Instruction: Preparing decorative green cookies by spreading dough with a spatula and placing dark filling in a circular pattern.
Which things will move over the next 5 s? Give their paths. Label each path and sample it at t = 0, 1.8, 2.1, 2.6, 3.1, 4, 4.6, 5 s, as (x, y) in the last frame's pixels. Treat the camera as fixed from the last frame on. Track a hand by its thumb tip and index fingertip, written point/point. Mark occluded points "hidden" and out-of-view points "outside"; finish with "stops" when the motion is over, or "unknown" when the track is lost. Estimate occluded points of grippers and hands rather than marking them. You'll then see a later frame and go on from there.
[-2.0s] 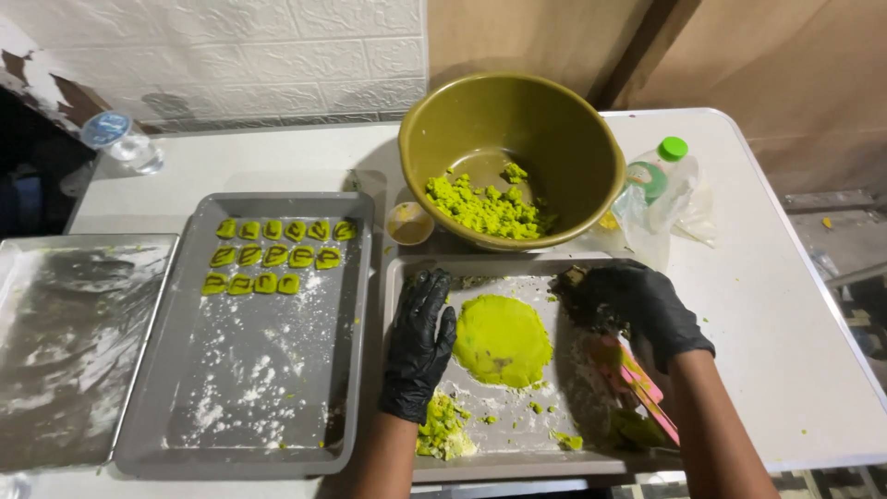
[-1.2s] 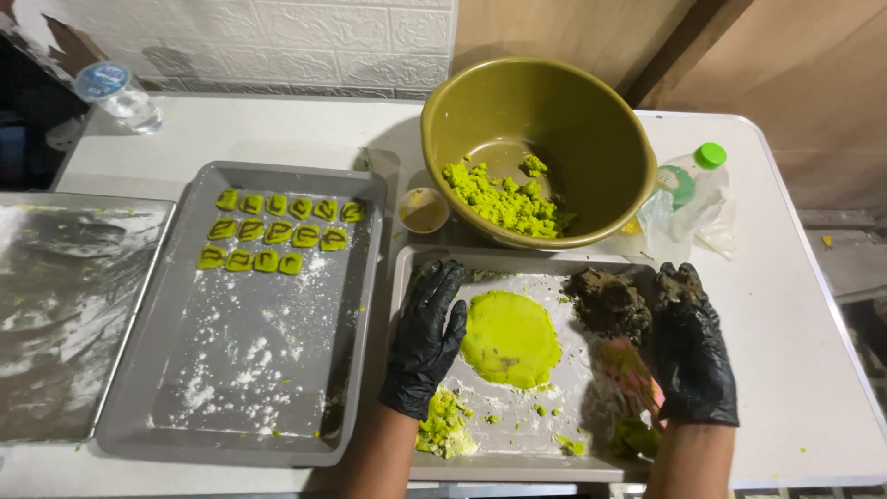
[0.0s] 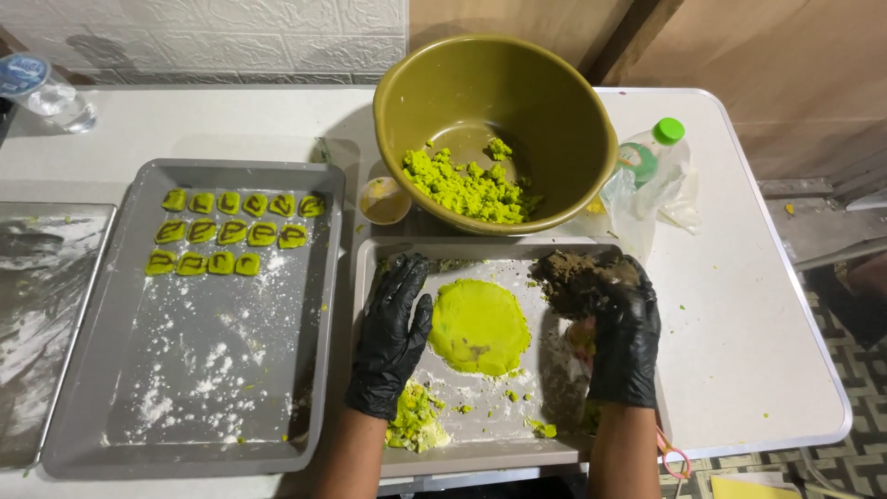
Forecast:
lump of dark brown filling: (621, 274) (647, 310) (644, 311) (640, 314) (636, 316) (606, 281) (490, 309) (471, 309)
left hand: (427, 298)/(426, 265) (423, 298)/(421, 265) (423, 297)/(421, 265) (424, 298)/(423, 266) (424, 298)/(423, 265) (429, 300)/(429, 268) (489, 329)/(483, 294) (480, 323)/(474, 298)
right hand: (627, 279)/(635, 265) (667, 292)/(645, 272) (664, 289)/(655, 285) (641, 288)/(628, 297) (657, 289)/(646, 282) (600, 283)/(623, 268) (473, 320)/(493, 280) (466, 318)/(477, 291)

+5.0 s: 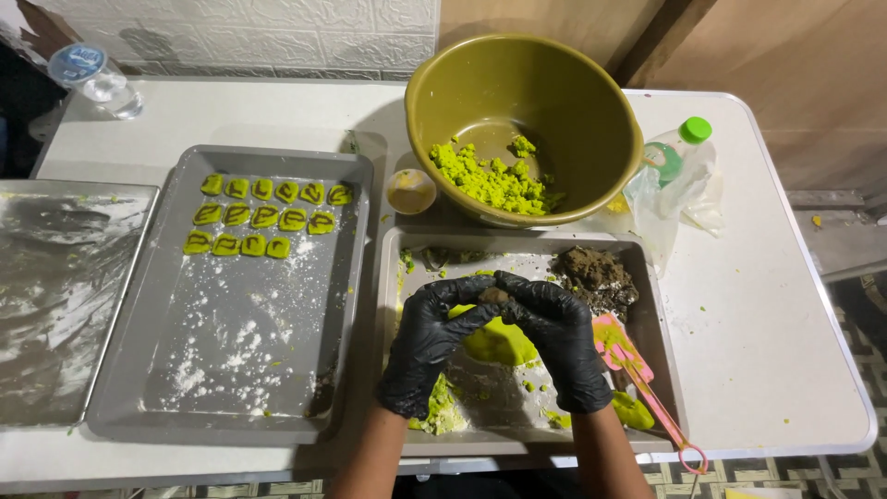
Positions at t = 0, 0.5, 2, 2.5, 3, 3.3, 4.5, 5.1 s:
lump of dark brown filling: (493, 297) (474, 284) (450, 268) stops
left hand: (502, 310)/(497, 285) (469, 285)/(465, 269) (446, 270)/(443, 254) stops
right hand: (489, 305)/(500, 280) (500, 297)/(502, 271) (504, 287)/(498, 266) (502, 293)/(494, 278) (519, 296)/(520, 289) (524, 305)/(519, 291) (496, 274)/(494, 260) (516, 308)/(517, 293)

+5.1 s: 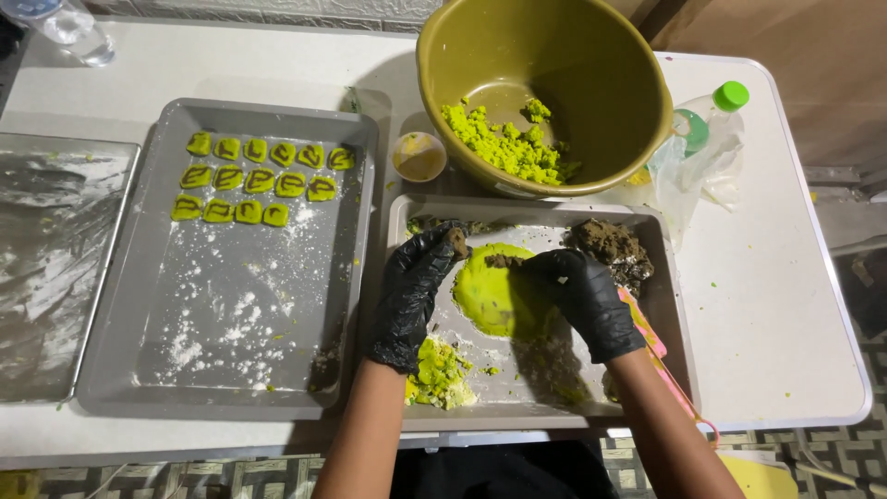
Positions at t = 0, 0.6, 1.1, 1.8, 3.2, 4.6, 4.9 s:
lump of dark brown filling: (459, 243) (460, 239) (468, 240) (472, 248) (483, 250) (445, 233) (458, 234)
left hand: (454, 245)/(449, 226) (457, 243)/(451, 223) (466, 249)/(459, 226) (475, 255)/(466, 231) (480, 260)/(474, 229) (444, 244)/(431, 225) (455, 240)/(443, 210)
right hand: (527, 282)/(528, 266) (530, 273)/(528, 255) (501, 262)/(509, 232) (487, 249)/(491, 237) (526, 276)/(528, 241) (485, 271)/(479, 261) (492, 263)/(486, 244)

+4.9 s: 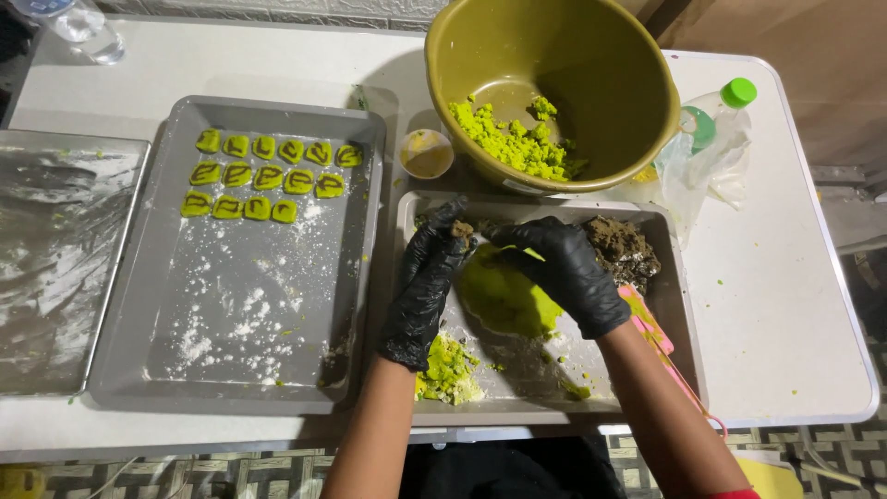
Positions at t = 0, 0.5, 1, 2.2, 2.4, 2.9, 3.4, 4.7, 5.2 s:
lump of dark brown filling: (463, 231) (489, 251) (454, 230) (429, 220) (448, 225) hidden hidden (500, 297) (500, 297)
left hand: (460, 237)/(448, 207) (488, 265)/(479, 240) (462, 237)/(450, 215) (435, 232)/(428, 215) (453, 233)/(444, 215) (495, 262)/(490, 237) (492, 278)/(492, 240) (480, 265)/(481, 239) (490, 277)/(499, 256)
right hand: (496, 261)/(491, 242) (491, 264)/(492, 244) (495, 266)/(498, 240) (450, 260)/(453, 243) (466, 235)/(468, 215) (496, 266)/(495, 226) (497, 307)/(492, 282) (634, 257)/(641, 229) (635, 253)/(644, 228)

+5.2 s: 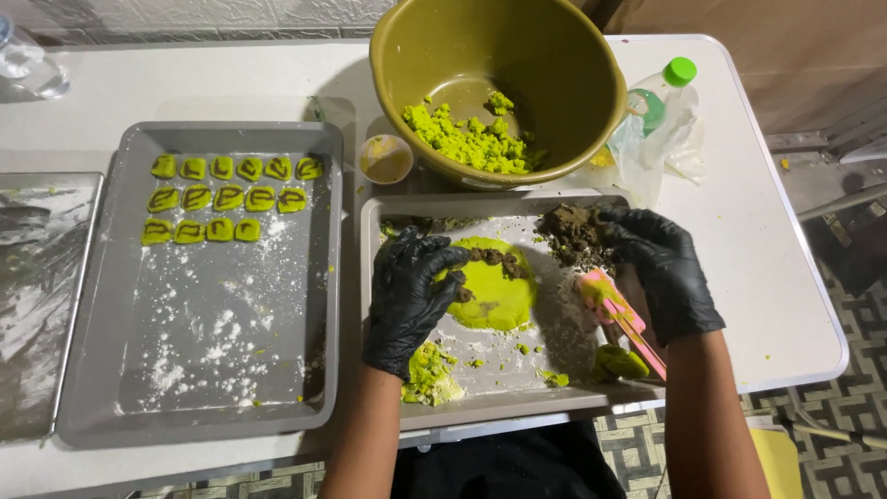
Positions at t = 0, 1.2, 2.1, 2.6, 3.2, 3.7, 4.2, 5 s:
left hand: (459, 275)/(464, 254) (476, 308)/(468, 280) (484, 308)/(477, 284) (488, 310)/(481, 282) (482, 300)/(474, 270) (480, 293)/(474, 263) (479, 292)/(475, 262) (476, 296)/(471, 270)
right hand: (597, 237)/(604, 211) (512, 310)/(500, 281) (502, 312)/(500, 290) (568, 248)/(578, 234) (578, 255)/(580, 232) (513, 311)/(506, 291) (596, 252)/(601, 235) (585, 240)/(586, 234)

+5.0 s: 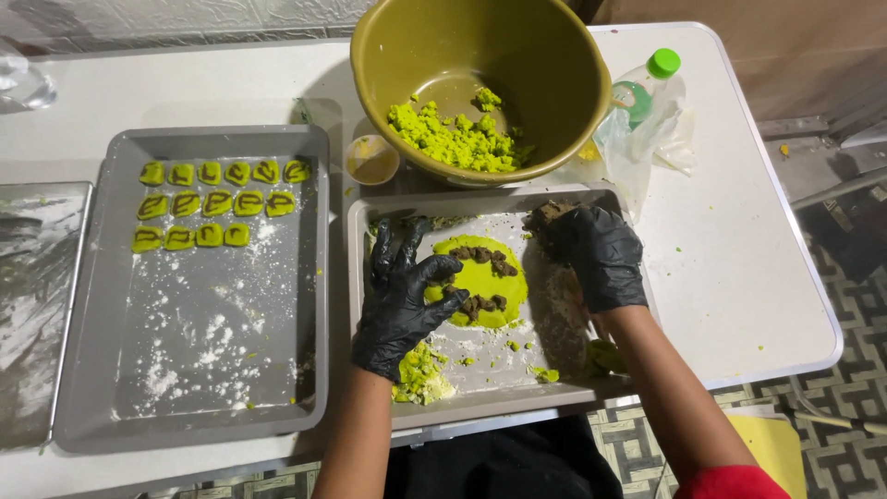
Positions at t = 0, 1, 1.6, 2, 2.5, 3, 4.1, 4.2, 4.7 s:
left hand: (461, 294)/(455, 268) (457, 291)/(451, 265) (451, 290)/(449, 266) (449, 285)/(447, 262) (445, 280)/(445, 258) (438, 270)/(441, 252) (425, 259)/(429, 248) (423, 254)/(428, 242) (419, 254)/(425, 239)
right hand: (573, 234)/(575, 228) (509, 309)/(503, 298) (521, 297)/(514, 280) (516, 298)/(510, 282) (528, 295)/(529, 279) (520, 286)/(521, 272) (453, 268)/(459, 248) (450, 274)/(458, 249) (457, 267)/(460, 250)

